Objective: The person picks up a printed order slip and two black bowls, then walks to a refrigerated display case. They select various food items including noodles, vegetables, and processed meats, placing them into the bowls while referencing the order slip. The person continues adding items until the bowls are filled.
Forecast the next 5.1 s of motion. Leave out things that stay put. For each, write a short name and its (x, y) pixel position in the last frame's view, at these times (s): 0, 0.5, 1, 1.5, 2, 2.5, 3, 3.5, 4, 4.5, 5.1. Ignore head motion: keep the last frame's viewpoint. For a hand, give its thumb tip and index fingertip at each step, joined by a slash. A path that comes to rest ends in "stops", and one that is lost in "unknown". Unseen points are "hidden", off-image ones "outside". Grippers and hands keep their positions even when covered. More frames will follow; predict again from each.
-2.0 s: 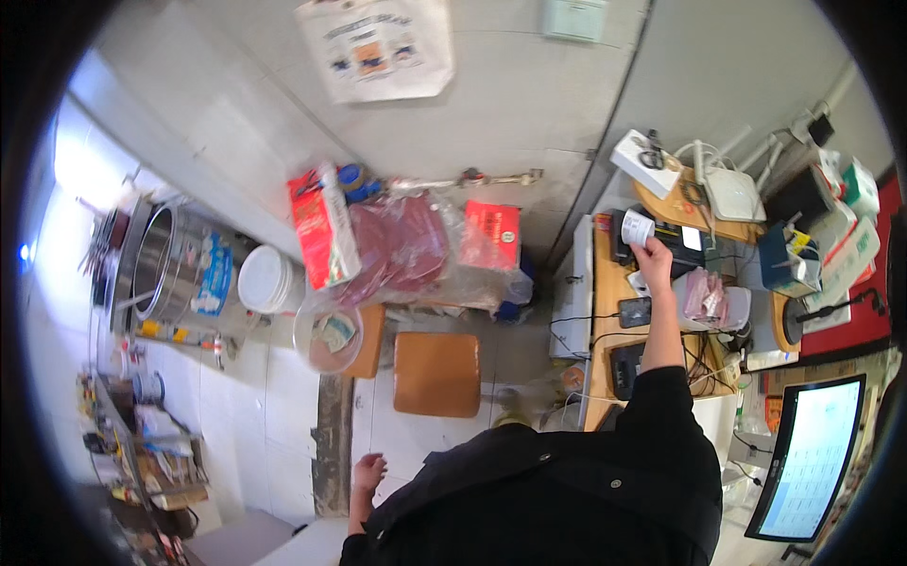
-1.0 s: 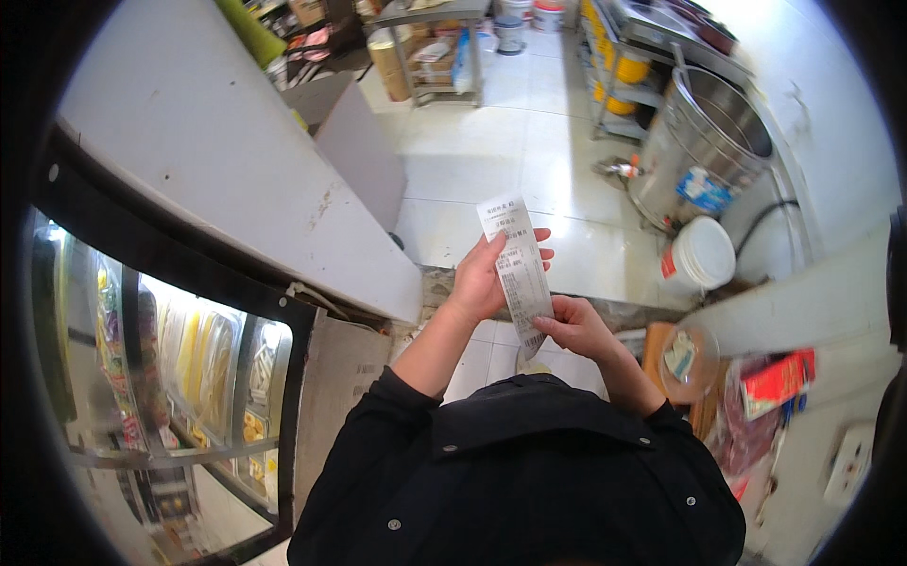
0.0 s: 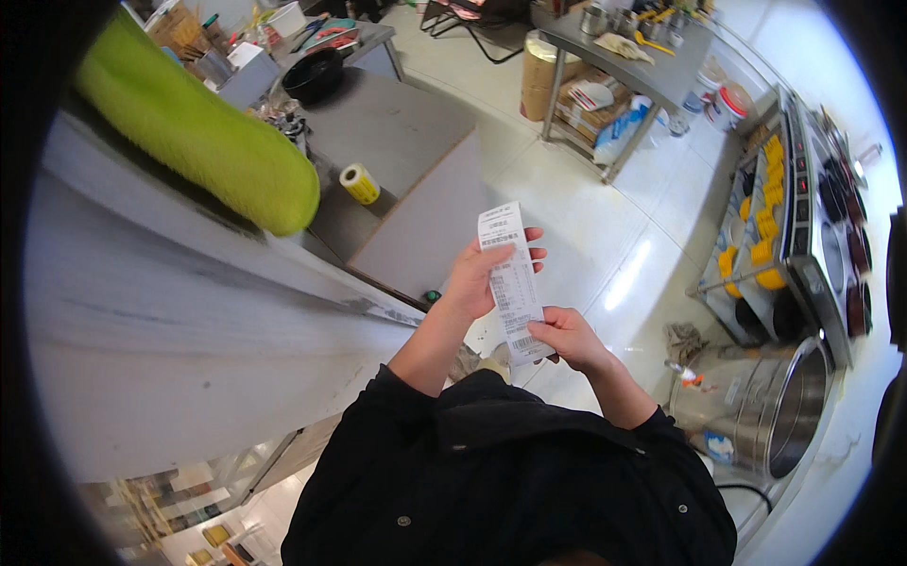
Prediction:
white printed order slip: (514, 282) (430, 191) (427, 154) (484, 105) (639, 111) (670, 103) (658, 87) (659, 120) (598, 191) (545, 303) (441, 286)
black plastic bowl: hidden hidden hidden (835, 200) (835, 200) (835, 200) (835, 200) (808, 147) (597, 67) (415, 121) (411, 118)
left hand: (503, 240)/(522, 219) (426, 177)/(428, 165) (435, 141)/(425, 142) (496, 99)/(495, 96) (649, 110)/(648, 110) (678, 108)/(676, 109) (666, 91)/(663, 91) (672, 127)/(664, 129) (615, 188)/(602, 190) (548, 284)/(534, 290) (449, 262)/(441, 275)
right hand: (531, 327)/(520, 331) (509, 253)/(503, 262) (505, 124)/(500, 128) (578, 151)/(581, 156) (696, 207)/(687, 203) (733, 189)/(732, 197) (817, 187)/(825, 191) (796, 144)/(798, 149) (618, 105)/(623, 98) (456, 152)/(448, 143) (294, 167)/(302, 171)

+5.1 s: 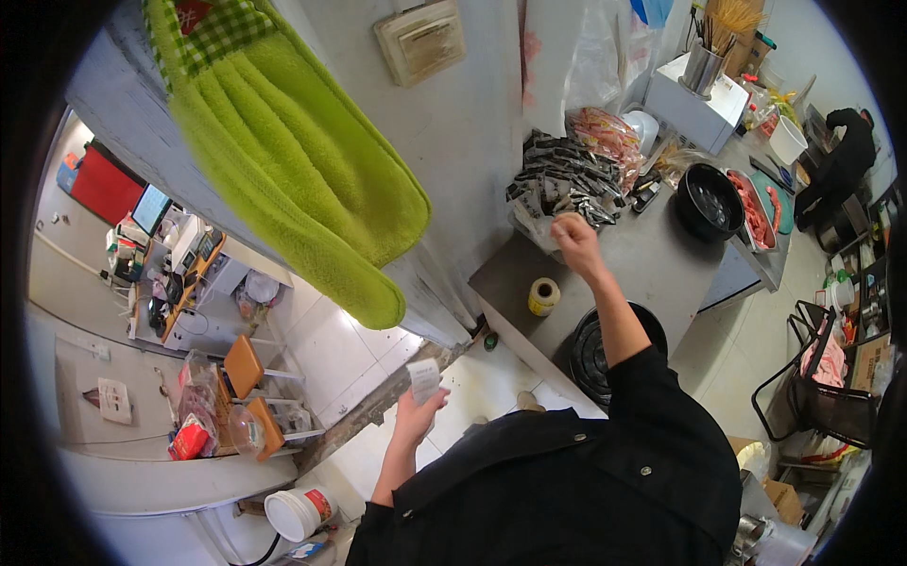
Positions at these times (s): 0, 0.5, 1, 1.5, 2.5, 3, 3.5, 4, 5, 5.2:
white printed order slip: (424, 382) (464, 339) (403, 353) (456, 409) (454, 356) (471, 346) (500, 404) (527, 388) (248, 401) (223, 378)
black plastic bowl: (612, 351) (612, 351) (612, 351) (612, 351) (612, 351) (612, 351) (612, 351) (612, 351) (327, 378) (289, 346)
left hand: (443, 393)/(439, 381) (492, 383)/(487, 329) (427, 359)/(427, 351) (463, 395)/(459, 394) (472, 356)/(460, 337) (478, 365)/(473, 353) (518, 410)/(511, 404) (523, 406)/(522, 389) (225, 392)/(242, 372) (204, 374)/(216, 352)
right hand: (560, 224)/(558, 232) (560, 270)/(549, 281) (542, 303)/(537, 308) (465, 369)/(466, 362) (506, 365)/(488, 349) (483, 375)/(483, 367) (538, 326)/(491, 311) (543, 351)/(556, 350) (348, 404)/(360, 399) (307, 370)/(315, 364)

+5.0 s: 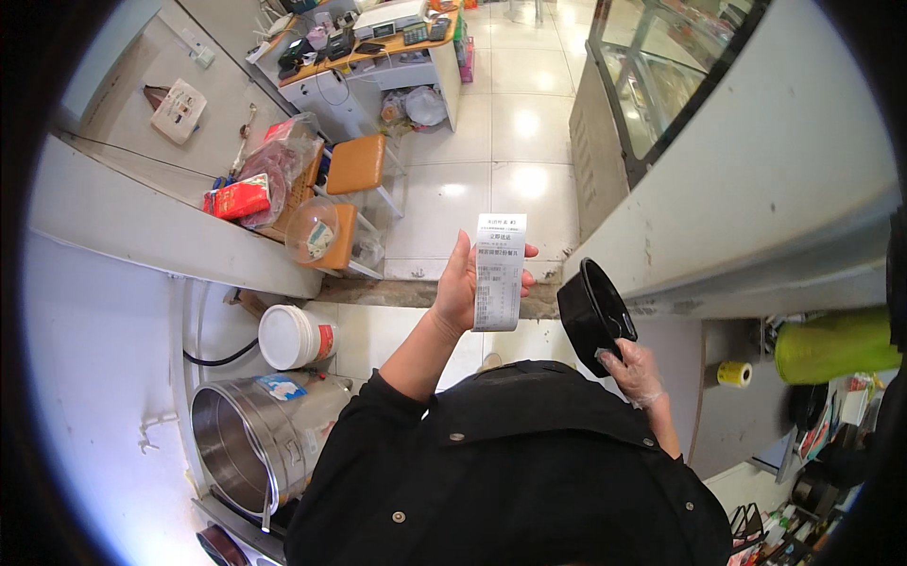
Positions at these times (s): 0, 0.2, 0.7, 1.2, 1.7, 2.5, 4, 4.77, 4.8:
white printed order slip: (497, 272) (465, 208) (439, 87) (472, 12) outside outside (682, 84) (696, 91) (696, 92)
black plastic bowl: (598, 314) (576, 244) (527, 105) (533, 47) outside (640, 25) (667, 86) (686, 92) (687, 92)
left hand: (460, 231)/(521, 232) (425, 175)/(482, 169) (411, 70)/(448, 62) (457, 2)/(482, 0) outside outside (674, 77)/(676, 81) (691, 91)/(693, 95) (691, 92)/(693, 96)
right hand: (600, 355)/(611, 357) (578, 285)/(590, 286) (533, 130)/(543, 130) (534, 59)/(538, 61) (552, 5)/(555, 6) (620, 19)/(621, 22) (663, 67)/(661, 69) (685, 76)/(685, 77) (685, 76)/(686, 77)

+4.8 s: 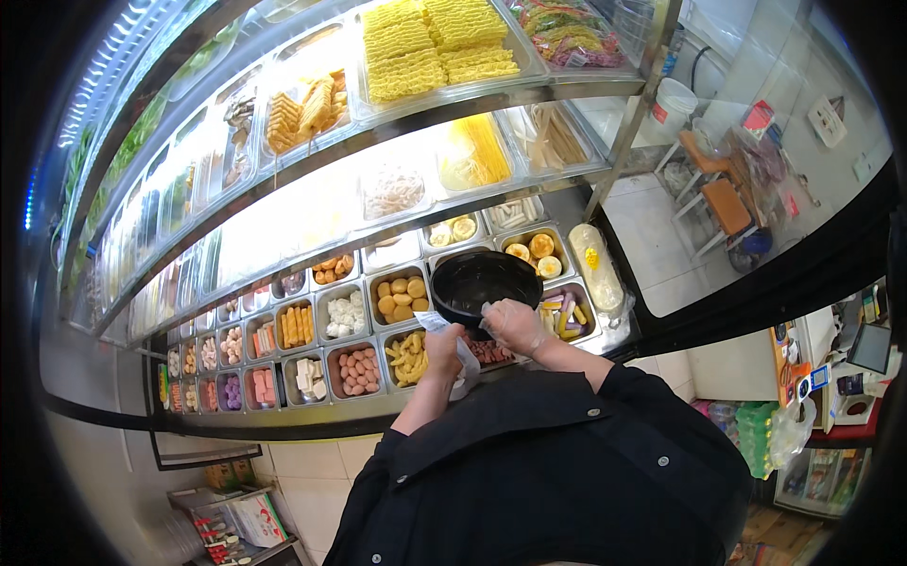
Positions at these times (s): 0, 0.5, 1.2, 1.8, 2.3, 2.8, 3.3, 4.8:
white printed order slip: (445, 340) (415, 359) (387, 384) (388, 373) (378, 378) (381, 382) (391, 384) (393, 375)
black plastic bowl: (486, 286) (547, 283) (549, 293) stops
black plastic bowl: (482, 301) (441, 300) stops
bunch of flat brown noodles: hidden hidden hidden (557, 128) (541, 230) (563, 288) (565, 289) (533, 300)
left hand: (459, 328)/(454, 321) (427, 347)/(424, 343) (399, 373)/(391, 374) (399, 364)/(389, 365) (390, 372)/(382, 370) (394, 376)/(388, 374) (405, 377)/(395, 374) (406, 370)/(399, 368)
right hand: (488, 323)/(490, 312) (550, 328)/(551, 319) (542, 112)/(556, 117) (573, 94)/(567, 100) (547, 205)/(548, 214) (555, 272)/(557, 278) (565, 257)/(567, 261) (551, 145)/(555, 142)

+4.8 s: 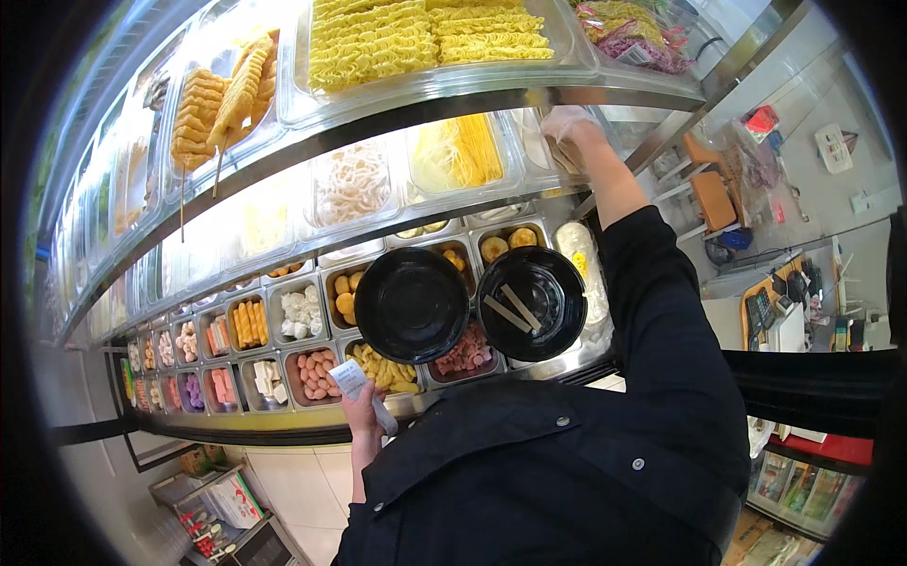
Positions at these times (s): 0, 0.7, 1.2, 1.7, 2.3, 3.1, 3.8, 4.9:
bunch of flat brown noodles: hidden (588, 154) (613, 178) (544, 300) (536, 302) stops
flat brown noodle strip: hidden hidden hidden hidden hidden hidden (585, 107) (524, 315)
right hand: (550, 129)/(554, 124) (570, 109)/(573, 119) (626, 151)/(611, 155) (541, 257)/(544, 270) (530, 253)/(529, 269) (568, 118)/(579, 109) (593, 102)/(593, 98) (569, 260)/(572, 273)

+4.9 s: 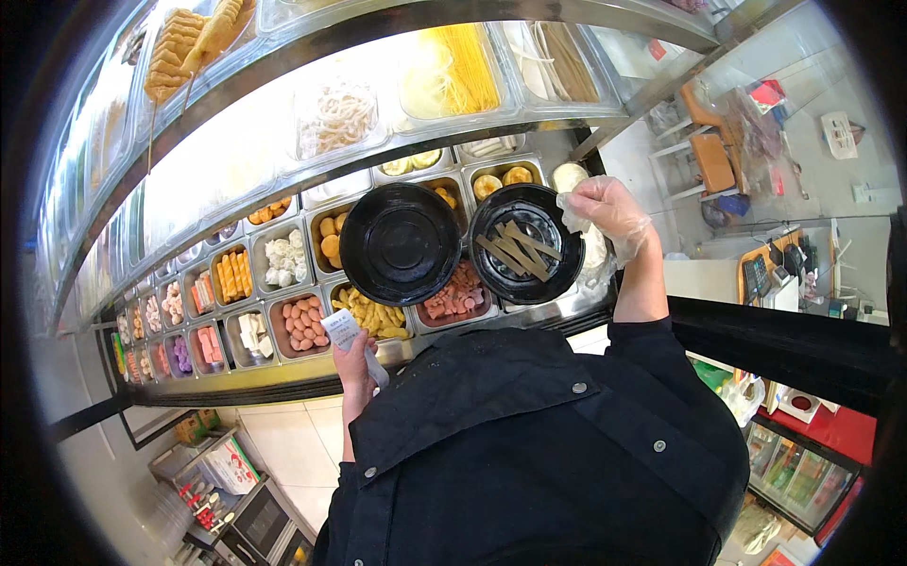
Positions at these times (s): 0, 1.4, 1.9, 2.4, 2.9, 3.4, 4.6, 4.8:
flat brown noodle strip: hidden (608, 45) (532, 219) (514, 253) stops
right hand: (569, 196)/(572, 211) (627, 55)/(629, 52) (564, 228)/(563, 219) (584, 95)/(587, 92) (562, 74)/(565, 73) (579, 38)/(590, 15) (576, 46)/(575, 54) (588, 47)/(593, 57)

